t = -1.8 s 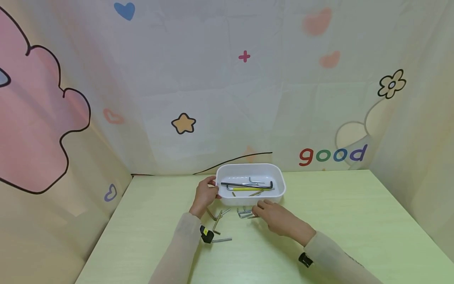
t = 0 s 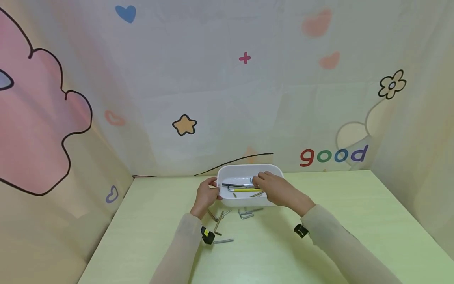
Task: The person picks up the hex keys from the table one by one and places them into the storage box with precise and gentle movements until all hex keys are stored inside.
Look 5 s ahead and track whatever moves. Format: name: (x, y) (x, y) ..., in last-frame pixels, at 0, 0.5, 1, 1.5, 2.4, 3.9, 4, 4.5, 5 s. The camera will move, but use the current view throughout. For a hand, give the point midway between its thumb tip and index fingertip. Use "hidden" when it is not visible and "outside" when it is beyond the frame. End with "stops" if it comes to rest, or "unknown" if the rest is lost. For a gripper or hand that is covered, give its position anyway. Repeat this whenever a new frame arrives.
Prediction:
small thin silver hex key: (250, 186) (249, 179) (249, 177) (250, 176) (255, 194) stops
right hand: (261, 186) (257, 178) (257, 174) (256, 175) (257, 179) (279, 173) (280, 173) (281, 176) (281, 178)

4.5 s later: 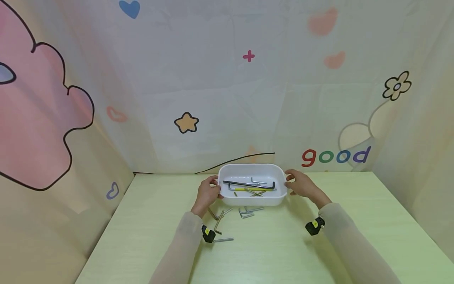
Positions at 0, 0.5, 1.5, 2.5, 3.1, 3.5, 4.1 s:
left hand: (223, 180) (223, 179) (220, 175) (223, 190) (229, 210) (229, 223) (226, 233)

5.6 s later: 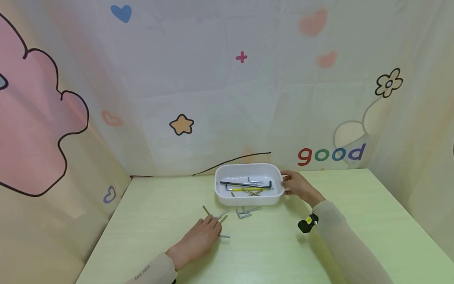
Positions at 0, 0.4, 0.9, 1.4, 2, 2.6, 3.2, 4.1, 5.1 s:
thick silver hex key: (222, 236) (222, 227) (226, 214) (230, 202) (235, 189) (238, 182) (242, 177) (241, 178) (242, 193)
left hand: (220, 228) (220, 221) (223, 208) (223, 199) (231, 186) (234, 179) (238, 174) (240, 173) (242, 175)

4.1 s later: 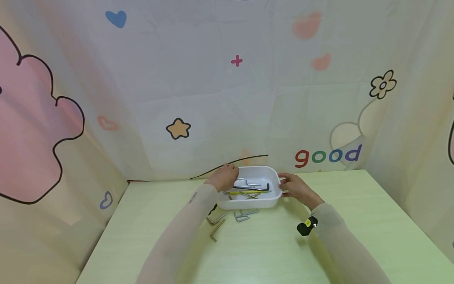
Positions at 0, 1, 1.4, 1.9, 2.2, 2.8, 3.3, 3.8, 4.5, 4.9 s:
thick silver hex key: (238, 181) (240, 197) stops
left hand: (238, 176) (240, 178) (238, 183) (237, 190) (233, 194) (226, 207) (219, 214) (217, 218) stops

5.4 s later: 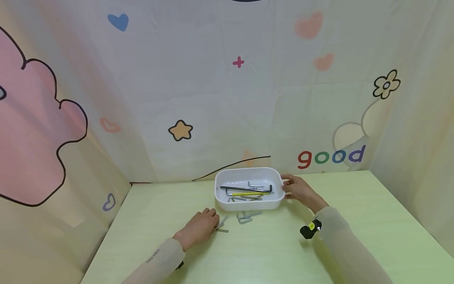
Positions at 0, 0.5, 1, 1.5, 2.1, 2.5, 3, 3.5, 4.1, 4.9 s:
slim silver hex key: (223, 222) (224, 223) (225, 221) (229, 221) (229, 210) (229, 203) (232, 196) (236, 185) (240, 178) (242, 176)
left hand: (218, 221) (219, 222) (221, 221) (224, 222) (223, 214) (223, 207) (226, 199) (230, 189) (235, 183) (240, 179)

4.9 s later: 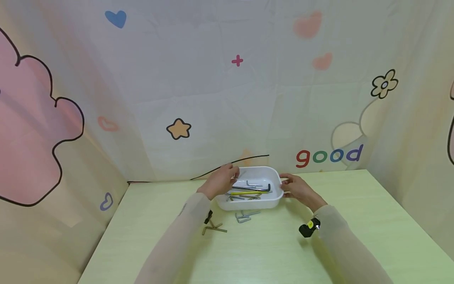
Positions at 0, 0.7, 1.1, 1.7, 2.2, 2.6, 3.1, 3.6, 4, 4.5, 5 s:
slim silver hex key: (240, 174) (243, 180) (245, 197) stops
left hand: (238, 177) (242, 176) (244, 177) (242, 182) (240, 188) (234, 195) (227, 207) (224, 216) (223, 216) (221, 219) (219, 220)

